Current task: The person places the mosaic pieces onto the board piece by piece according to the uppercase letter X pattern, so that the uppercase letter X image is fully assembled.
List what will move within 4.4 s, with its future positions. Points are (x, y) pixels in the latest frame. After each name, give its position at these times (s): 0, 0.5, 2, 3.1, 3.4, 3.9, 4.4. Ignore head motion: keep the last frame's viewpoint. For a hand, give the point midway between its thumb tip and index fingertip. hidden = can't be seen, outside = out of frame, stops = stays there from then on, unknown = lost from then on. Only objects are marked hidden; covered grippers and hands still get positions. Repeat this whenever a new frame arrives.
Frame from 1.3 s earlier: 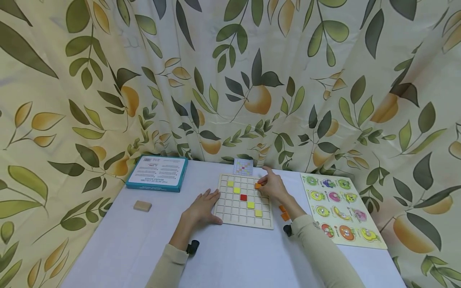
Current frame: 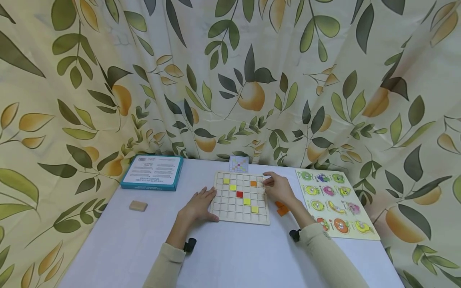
orange square mosaic tile: (279, 204) (279, 204) (278, 202) (262, 190) (257, 188) (251, 189) (248, 189)
right hand: (273, 181) (284, 192) (286, 197) (273, 183) (265, 182) (260, 182) (257, 183)

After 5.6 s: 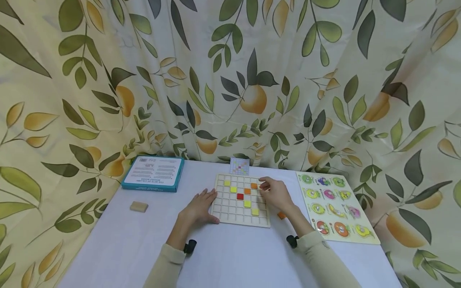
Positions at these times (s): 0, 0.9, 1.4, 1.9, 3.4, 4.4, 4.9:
orange square mosaic tile: hidden (286, 211) (286, 211) (287, 211) (262, 199) (239, 199) (234, 201)
right hand: (268, 185) (293, 200) (296, 208) (296, 207) (271, 193) (247, 194) (242, 196)

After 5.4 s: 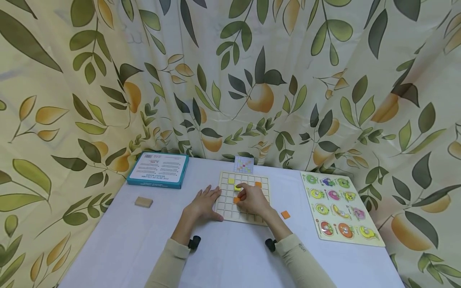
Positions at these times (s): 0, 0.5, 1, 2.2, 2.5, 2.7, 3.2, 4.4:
orange square mosaic tile: (285, 214) (285, 214) hidden (285, 215) (285, 217) (285, 216) (282, 208) (253, 199)
right hand: (245, 195) (249, 195) (266, 196) (295, 213) (294, 213) (294, 213) (292, 204) (262, 194)

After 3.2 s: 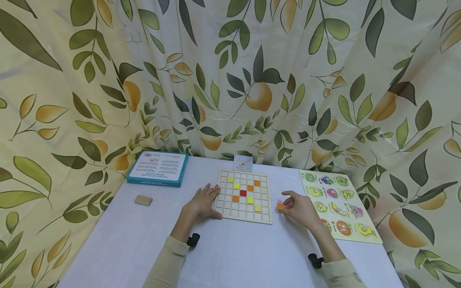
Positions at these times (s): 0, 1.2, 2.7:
orange square mosaic tile: (280, 206) (252, 197) (227, 203)
right hand: (290, 202) (261, 192) (237, 199)

